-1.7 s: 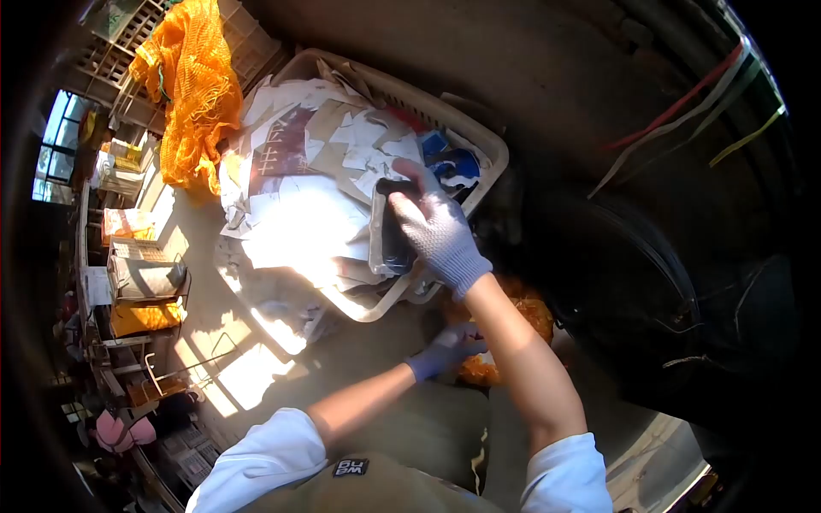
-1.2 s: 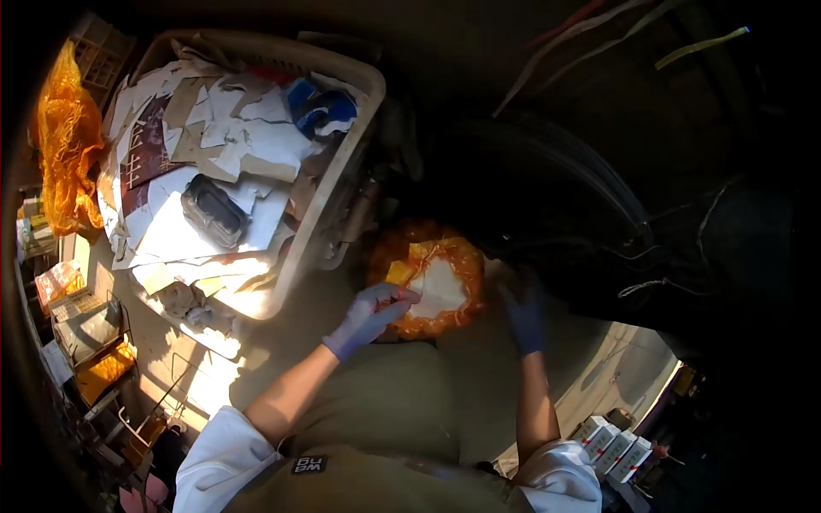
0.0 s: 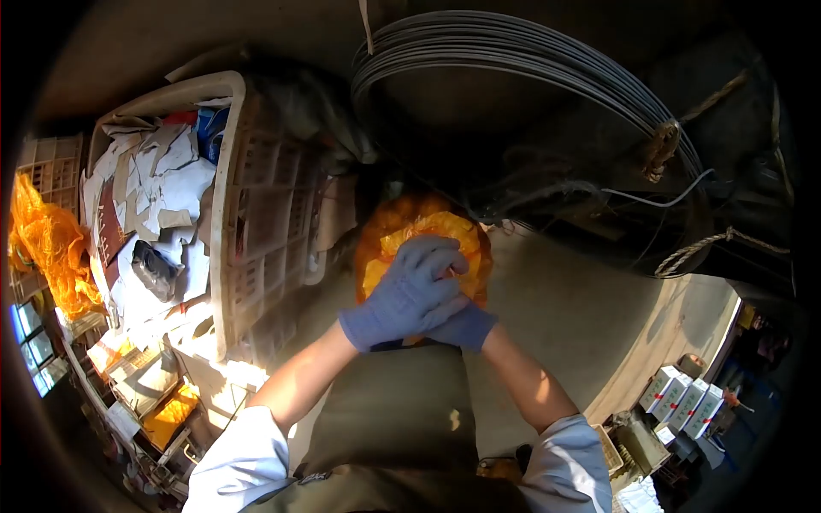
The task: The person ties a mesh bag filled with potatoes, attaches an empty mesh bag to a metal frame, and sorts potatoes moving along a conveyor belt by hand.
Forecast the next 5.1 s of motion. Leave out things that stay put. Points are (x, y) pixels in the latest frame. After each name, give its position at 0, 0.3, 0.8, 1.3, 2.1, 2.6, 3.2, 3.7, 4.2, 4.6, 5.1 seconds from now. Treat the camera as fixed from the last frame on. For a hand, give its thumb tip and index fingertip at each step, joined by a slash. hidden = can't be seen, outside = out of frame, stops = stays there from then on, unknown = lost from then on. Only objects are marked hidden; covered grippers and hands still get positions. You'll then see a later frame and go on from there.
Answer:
left hand: (462, 310)/(457, 290) (411, 292)/(407, 260) (410, 262)/(403, 293) (420, 265)/(415, 297) (398, 265)/(419, 293) (389, 246)/(403, 258) (407, 250)/(416, 257) (401, 274)/(412, 261) (422, 279)/(417, 274) (422, 268)/(421, 263) (413, 273)/(414, 267)
right hand: (409, 304)/(397, 277) (402, 299)/(400, 301) (430, 301)/(410, 288) (426, 300)/(413, 285) (463, 315)/(453, 330) (495, 279)/(492, 299) (423, 294)/(418, 262) (434, 291)/(428, 287) (429, 277)/(433, 270) (429, 268)/(437, 248) (453, 286)/(455, 279)

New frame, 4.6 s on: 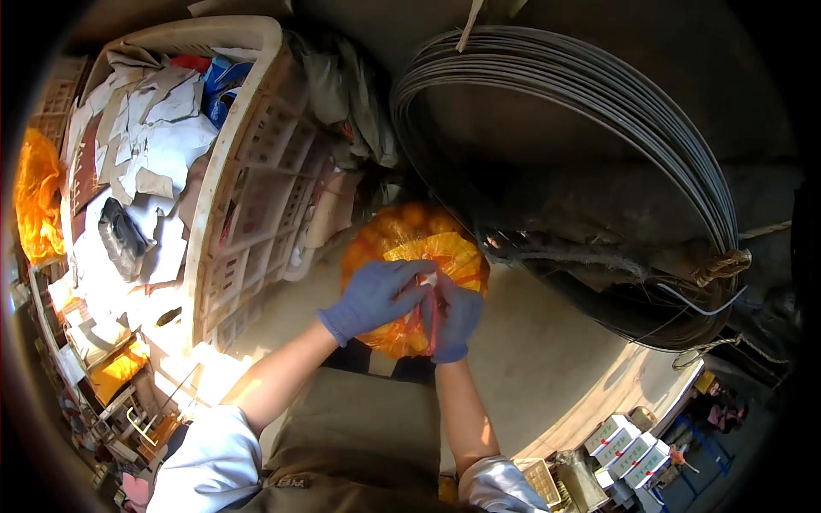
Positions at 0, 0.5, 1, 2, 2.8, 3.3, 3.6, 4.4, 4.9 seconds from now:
small black case: (123, 239) (123, 239) (123, 239) (522, 442) (642, 442) (692, 433) (709, 415) (738, 397) (742, 380)
orange mesh bag full of potatoes: (413, 273) (414, 277) (427, 262) stops
left hand: (422, 294)/(421, 288) (409, 295)/(411, 290) (312, 364)/(290, 327) (420, 318)/(421, 290) (636, 346)/(633, 338) (701, 363)/(698, 359) (698, 355)/(695, 352) (721, 358)/(718, 358) (735, 360)/(733, 359)
right hand: (426, 293)/(439, 275) (445, 316)/(449, 309) (134, 354)/(118, 264) (514, 465)/(518, 445) (641, 448)/(634, 444) (693, 434)/(688, 434) (708, 416)/(705, 418) (737, 397)/(735, 399) (741, 380)/(741, 382)

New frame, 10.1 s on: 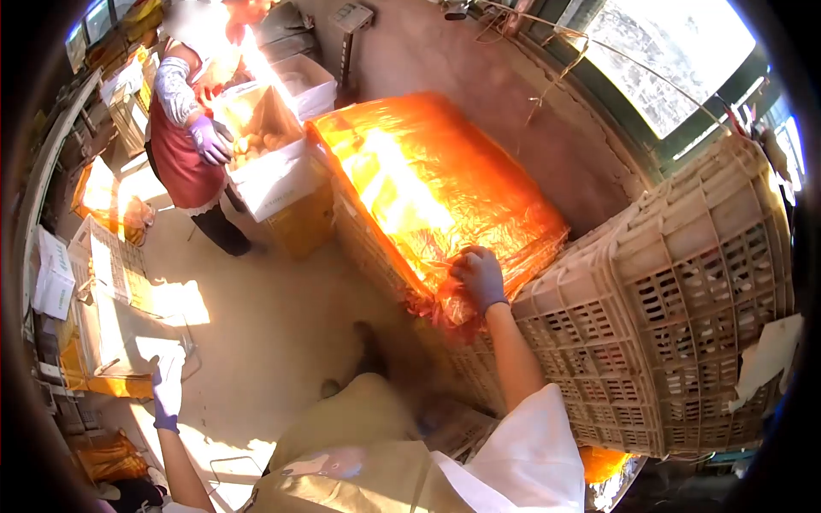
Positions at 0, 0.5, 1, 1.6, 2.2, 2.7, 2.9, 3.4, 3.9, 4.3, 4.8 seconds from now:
empty orange mesh bag: (434, 192) (435, 159) (401, 174) (333, 485) outside outside outside hidden hidden hidden hidden
metal bag-holder frame: (222, 500) (222, 500) (222, 500) (222, 500) (222, 500) (222, 509) (207, 506) outside outside outside outside
left hand: (173, 365)/(177, 360) (443, 220)/(446, 178) (376, 183)/(392, 185) (390, 499)/(392, 502) outside outside outside unknown
right hand: (453, 274)/(459, 264) (467, 203)/(471, 198) (439, 189)/(448, 172) (347, 177)/(351, 156) (147, 482)/(139, 475) outside outside/(149, 512) (164, 509)/(167, 506) outside outside unknown

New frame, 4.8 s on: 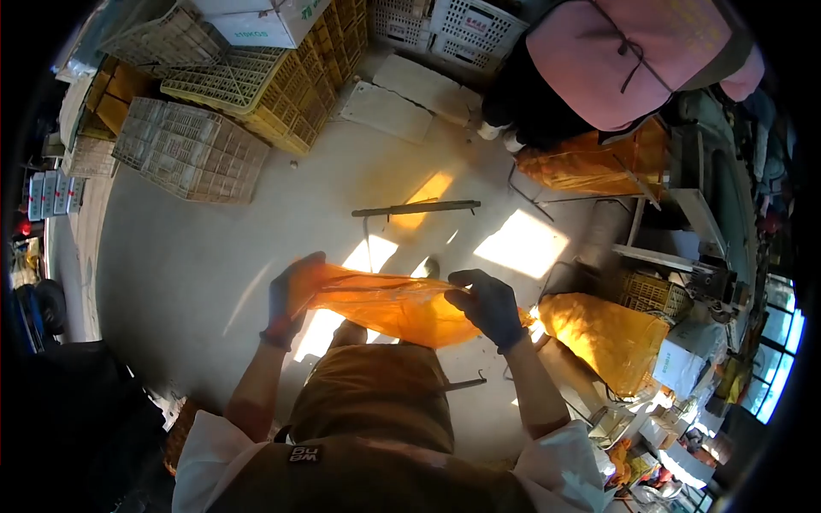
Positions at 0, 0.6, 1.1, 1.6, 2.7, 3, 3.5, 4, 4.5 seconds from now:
empty orange mesh bag: (391, 305) (382, 280) (406, 321) (396, 281) (397, 276) (406, 281) (418, 295) (423, 303) (427, 311)
left hand: (321, 284)/(318, 259) (410, 305)/(412, 313) (427, 291)/(431, 259) (366, 254)/(375, 242) (368, 230)/(365, 233) (375, 238)/(372, 241) (371, 328)/(364, 314) (405, 367)/(402, 372) (410, 375)/(403, 377)
right hand: (450, 293)/(453, 274) (434, 315)/(431, 309) (465, 278)/(465, 268) (489, 260)/(483, 250) (474, 212)/(469, 209) (478, 216)/(472, 216) (494, 323)/(503, 296) (495, 341)/(498, 336) (493, 344)/(488, 345)

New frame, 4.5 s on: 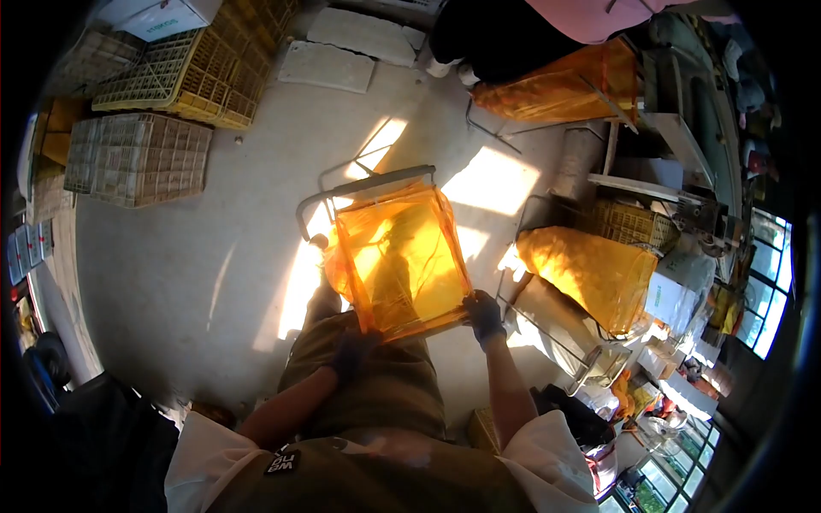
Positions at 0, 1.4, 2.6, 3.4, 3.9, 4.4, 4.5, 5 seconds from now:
empty orange mesh bag: (400, 263) (467, 219) (537, 279) (537, 279) (537, 279) hidden hidden hidden
metal bag-holder frame: (391, 256) (475, 238) (539, 271) (539, 271) (539, 271) hidden hidden hidden
left hand: (381, 342)/(375, 344) (237, 300)/(238, 295) (202, 175)/(203, 180) (248, 36)/(248, 50) unknown
right hand: (466, 295)/(461, 296) (505, 320)/(502, 321) (519, 309)/(513, 305) (492, 75)/(483, 81) outside outside outside unknown

